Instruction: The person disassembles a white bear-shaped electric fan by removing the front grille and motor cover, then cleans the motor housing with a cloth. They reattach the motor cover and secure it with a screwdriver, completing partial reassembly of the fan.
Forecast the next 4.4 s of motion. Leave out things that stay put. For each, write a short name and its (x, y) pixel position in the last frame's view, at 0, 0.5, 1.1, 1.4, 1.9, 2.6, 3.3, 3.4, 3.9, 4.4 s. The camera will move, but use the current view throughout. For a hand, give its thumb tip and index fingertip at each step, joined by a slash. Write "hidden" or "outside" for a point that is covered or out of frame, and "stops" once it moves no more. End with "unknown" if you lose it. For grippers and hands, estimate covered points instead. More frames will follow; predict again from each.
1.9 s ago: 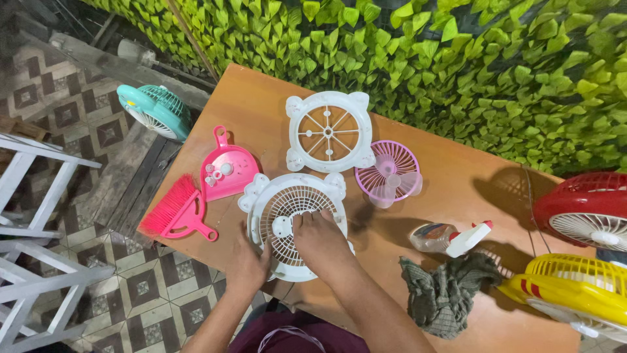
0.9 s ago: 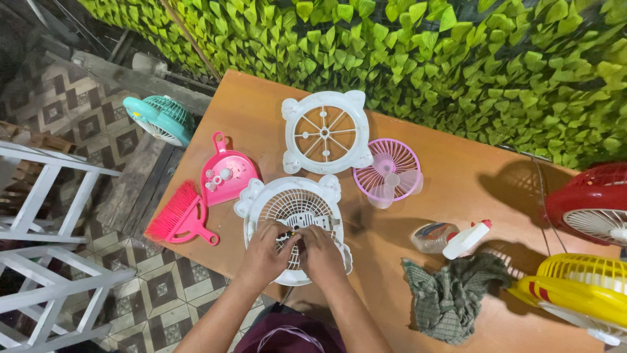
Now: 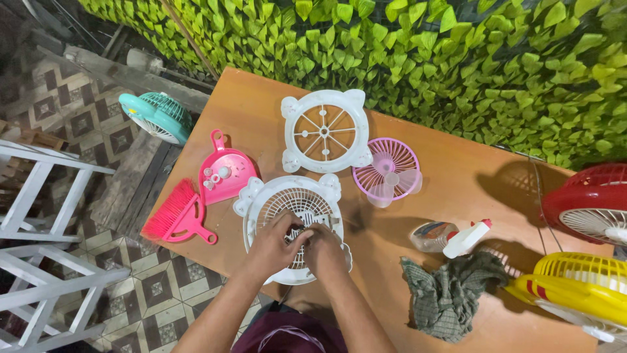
yellow and black screwdriver: (295, 231) (295, 231) (293, 234) (295, 234) (293, 231) (316, 207) (302, 214) (301, 214) (299, 215) (296, 209)
left hand: (308, 234)/(297, 226) (307, 236)/(300, 227) (307, 237)/(302, 230) (305, 239)/(301, 230) (302, 245)/(301, 225) (285, 239)/(284, 207) (283, 244)/(279, 217) (283, 244)/(278, 217) (285, 244)/(281, 218) (288, 217)/(288, 193)
right hand: (308, 242)/(305, 237) (307, 241)/(307, 239) (308, 242)/(305, 237) (308, 242)/(306, 239) (306, 243)/(303, 240) (303, 215)/(302, 211) (296, 222)/(302, 225) (296, 222)/(299, 223) stops

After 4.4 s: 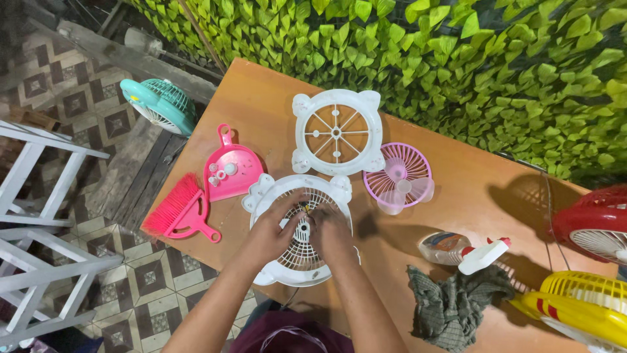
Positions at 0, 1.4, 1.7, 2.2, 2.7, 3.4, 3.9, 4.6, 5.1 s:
yellow and black screwdriver: (308, 209) (310, 215) (301, 216) (302, 217) (298, 218) (300, 219) (297, 216) hidden hidden
left hand: (301, 217)/(303, 193) (315, 220)/(311, 209) (314, 222)/(297, 213) (313, 222)/(306, 214) (307, 222)/(299, 200) (311, 209)/(292, 224) (308, 204)/(294, 213) (258, 249)/(260, 248) (260, 244)/(262, 245)
right hand: (308, 219)/(310, 219) (315, 220)/(312, 218) (313, 223)/(308, 218) (314, 222)/(309, 221) (312, 221)/(310, 220) (310, 223)/(308, 220) (306, 223)/(307, 210) (305, 245)/(308, 208) (306, 240)/(313, 201)

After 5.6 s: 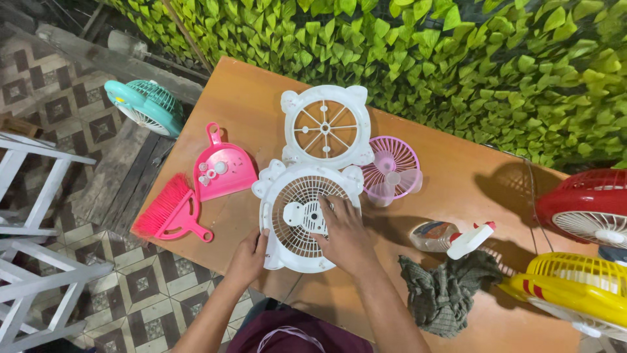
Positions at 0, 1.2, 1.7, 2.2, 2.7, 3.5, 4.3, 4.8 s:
white slotted motor cover: (310, 216) (303, 251) (305, 250) (308, 244) (307, 244) (282, 232) (247, 235) (215, 244)
left hand: (265, 232)/(268, 234) (279, 252)/(286, 249) (276, 249)/(282, 248) (274, 245)/(280, 245) (273, 243)/(279, 242) (267, 212)/(287, 210) (236, 224)/(246, 216) (205, 233)/(215, 226)
right hand: (312, 237)/(321, 197) (314, 272)/(312, 236) (316, 274)/(328, 231) (348, 239)/(348, 224) (340, 243)/(338, 230) (295, 284)/(284, 262) (300, 274)/(303, 262) (309, 271)/(311, 265)

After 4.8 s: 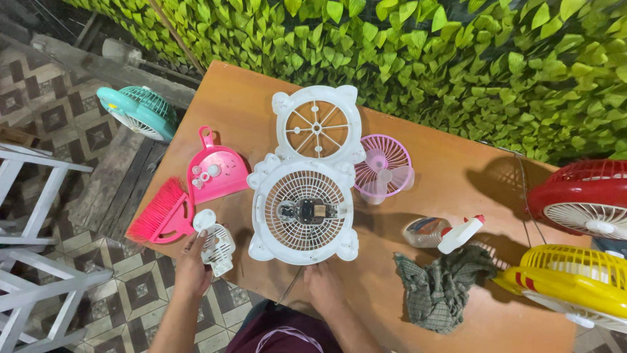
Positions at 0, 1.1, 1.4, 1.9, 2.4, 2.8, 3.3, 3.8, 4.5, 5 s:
white slotted motor cover: (215, 243) (245, 251) (240, 248) (240, 250) (239, 253) (236, 254) (233, 253) (241, 222) (244, 255) (242, 264)
yellow and black screwdriver: hidden (242, 286) (233, 281) (230, 283) (219, 257) (217, 259) (214, 258) (224, 272) (240, 294) (244, 298)
left hand: (204, 232)/(214, 225) (237, 241)/(244, 237) (231, 238)/(238, 235) (232, 241)/(240, 240) (230, 243)/(237, 239) (229, 245)/(237, 241) (226, 243)/(233, 239) (232, 215)/(232, 212) (230, 248)/(232, 241) (225, 259)/(228, 251)
right hand: (308, 268)/(310, 262) (323, 244)/(320, 239) (325, 231)/(322, 230) (320, 235)/(318, 235) (244, 201)/(242, 196) (238, 185)/(240, 186) (223, 219)/(226, 209) (373, 279)/(374, 272) (238, 312)/(245, 289) (250, 309)/(251, 304)

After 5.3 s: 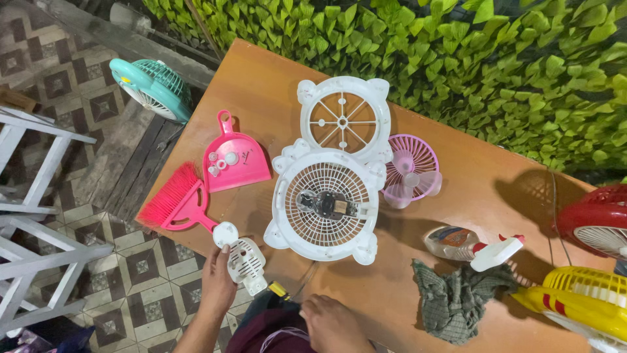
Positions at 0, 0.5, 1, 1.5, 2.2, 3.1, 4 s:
white slotted motor cover: (242, 259) (283, 272) (302, 273) (304, 272) (302, 270) (296, 278) (292, 279)
yellow and black screwdriver: (281, 292) (359, 241) (365, 235) (364, 234) (340, 241) (341, 239) (306, 252)
left hand: (226, 248)/(233, 239) (278, 248)/(287, 245) (300, 250)/(308, 244) (305, 250)/(312, 243) (305, 250)/(311, 240) (291, 260)/(302, 241) (289, 259)/(303, 242)
right hand: (303, 316)/(306, 313) (323, 263)/(320, 261) (324, 241)/(319, 238) (325, 240)/(322, 238) (322, 242)/(324, 238) (307, 250)/(309, 245) (302, 266)/(300, 251)

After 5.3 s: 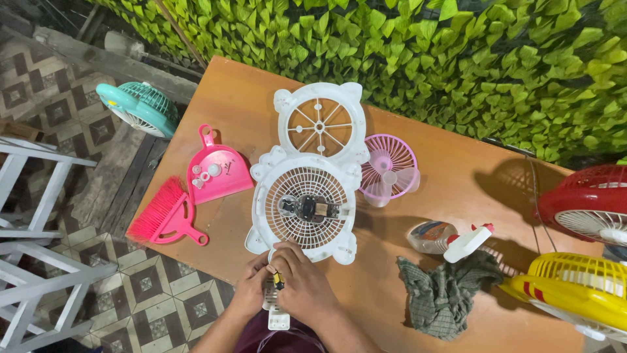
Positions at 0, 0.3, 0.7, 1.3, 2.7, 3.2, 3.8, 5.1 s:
white slotted motor cover: (273, 291) (274, 292) (276, 286) (269, 261) (308, 256) (309, 261) (295, 259) (253, 259)
yellow and black screwdriver: (277, 278) (281, 277) (323, 261) (289, 248) (318, 271) (316, 280) (300, 279) (281, 278)
left hand: (271, 266)/(285, 254) (273, 268)/(287, 258) (266, 267)/(280, 254) (243, 257)/(252, 234) (210, 207)/(210, 189) (229, 186)/(225, 158) (213, 209)/(203, 189) (240, 272)/(252, 268)
right hand: (276, 287)/(274, 270) (279, 279)/(275, 267) (303, 262)/(297, 258) (283, 280)/(292, 272) (323, 281)/(338, 268) (326, 290)/(341, 273) (311, 287)/(326, 273) (300, 288)/(300, 280)

